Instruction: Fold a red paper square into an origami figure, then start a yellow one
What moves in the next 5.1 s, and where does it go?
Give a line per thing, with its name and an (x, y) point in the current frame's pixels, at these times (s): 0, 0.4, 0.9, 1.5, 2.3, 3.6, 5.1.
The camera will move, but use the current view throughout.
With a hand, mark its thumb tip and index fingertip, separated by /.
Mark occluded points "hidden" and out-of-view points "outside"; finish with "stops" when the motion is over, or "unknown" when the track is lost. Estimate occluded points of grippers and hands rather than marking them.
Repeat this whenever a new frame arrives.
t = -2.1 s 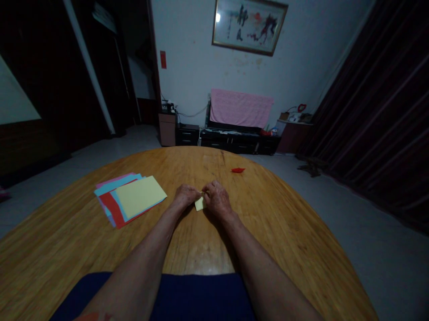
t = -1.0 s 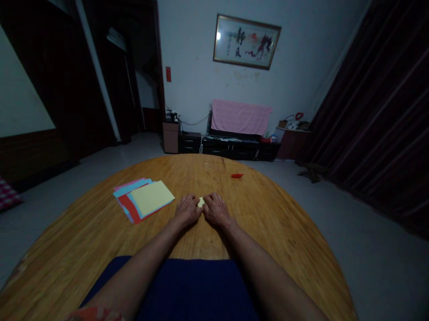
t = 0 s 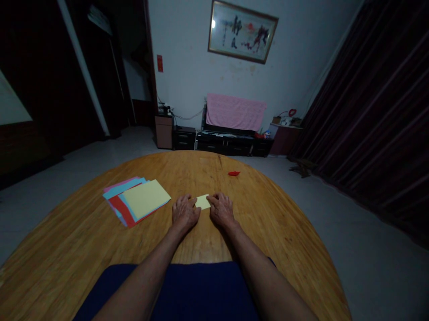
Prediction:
left hand: (198, 208)/(196, 200) (198, 207)/(196, 200) (199, 207)/(196, 199) (197, 207)/(196, 199) (197, 207)/(196, 199) (195, 202)/(195, 200) (192, 199)/(192, 198)
right hand: (212, 204)/(206, 199) (217, 202)/(211, 196) (203, 205)/(198, 202) (206, 203)/(202, 200) (214, 201)/(209, 197) (202, 205)/(200, 200) (209, 204)/(205, 197)

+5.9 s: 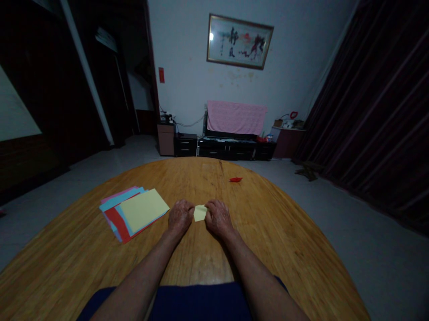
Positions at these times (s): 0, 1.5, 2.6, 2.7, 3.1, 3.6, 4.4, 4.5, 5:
yellow folded paper: (200, 213) (206, 200) (196, 204) (196, 202) (197, 200) (198, 207) stops
left hand: (192, 207)/(194, 210) (198, 198)/(199, 200) (191, 200)/(187, 210) (192, 201)/(190, 208) (194, 209)/(196, 199) (189, 211)/(192, 199) (190, 214)/(193, 195) (190, 215)/(194, 196) (190, 214)/(197, 199)
right hand: (209, 213)/(204, 208) (214, 206)/(210, 199) (205, 219)/(201, 215) (204, 220)/(200, 216) (204, 217)/(202, 215) (205, 224)/(201, 223) (203, 221)/(200, 222) (203, 221)/(200, 224) (204, 218)/(205, 223)

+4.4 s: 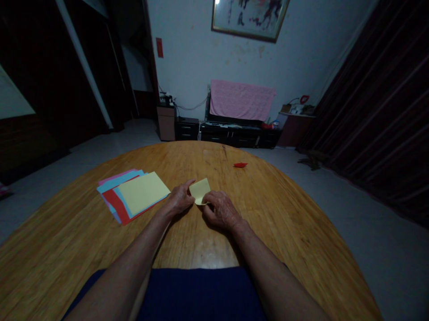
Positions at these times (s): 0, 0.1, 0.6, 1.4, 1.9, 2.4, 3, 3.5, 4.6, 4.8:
right hand: (206, 206)/(202, 207) (206, 206)/(203, 208) (207, 202)/(208, 208) (209, 199)/(208, 200) (209, 199)/(208, 198) (212, 200)/(212, 203) (206, 202)/(206, 203) (210, 203)/(210, 208) (212, 199)/(213, 204) (212, 199)/(213, 204)

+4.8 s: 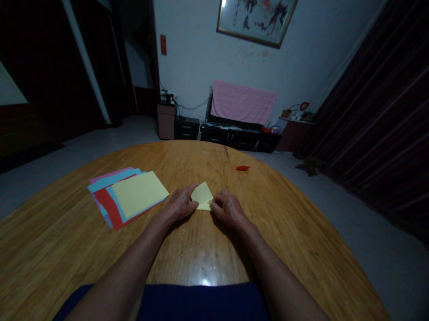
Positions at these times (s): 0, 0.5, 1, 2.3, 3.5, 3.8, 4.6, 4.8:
right hand: (214, 204)/(215, 209) (213, 202)/(213, 206) (213, 202)/(213, 205) (213, 202)/(209, 204) (209, 205)/(208, 203) (219, 205)/(212, 202) (219, 206)/(214, 186) (216, 202)/(211, 183)

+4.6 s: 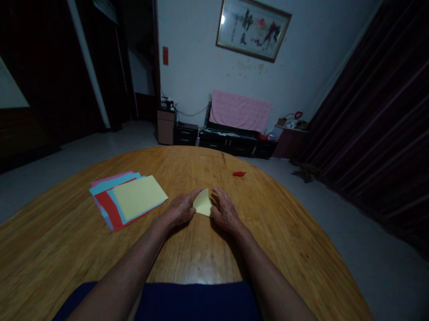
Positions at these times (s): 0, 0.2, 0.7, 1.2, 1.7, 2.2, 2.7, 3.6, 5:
yellow folded paper: (203, 203) (204, 205) (204, 204) (202, 205) (201, 209) (205, 204) (202, 208) (197, 212) (204, 216)
left hand: (192, 208)/(202, 188) (194, 209)/(206, 188) (198, 202)/(197, 189) (198, 199)/(197, 201) (198, 201)/(196, 206) (202, 210)/(200, 187) (196, 200)/(199, 193) (191, 201)/(199, 199) (198, 200)/(205, 197)
right hand: (215, 209)/(211, 190) (213, 206)/(208, 187) (213, 198)/(213, 197) (209, 199)/(210, 197) (207, 200)/(205, 196) (211, 198)/(211, 193) (210, 203)/(210, 192) (210, 211)/(205, 195) (211, 205)/(208, 207)

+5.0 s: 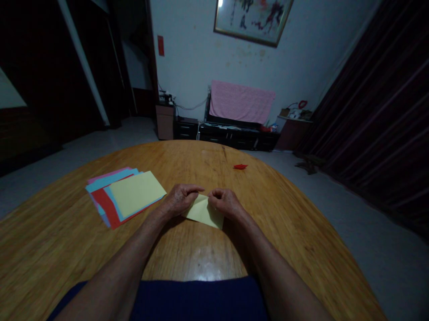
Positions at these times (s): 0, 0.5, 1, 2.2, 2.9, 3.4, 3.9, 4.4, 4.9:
left hand: (198, 195)/(204, 191) (200, 197)/(203, 186) (199, 196)/(204, 185) (204, 199)/(206, 197) (202, 200)/(208, 197) (203, 199)/(207, 197) (202, 198)/(207, 197) (202, 196)/(203, 197) (209, 202)/(211, 200)

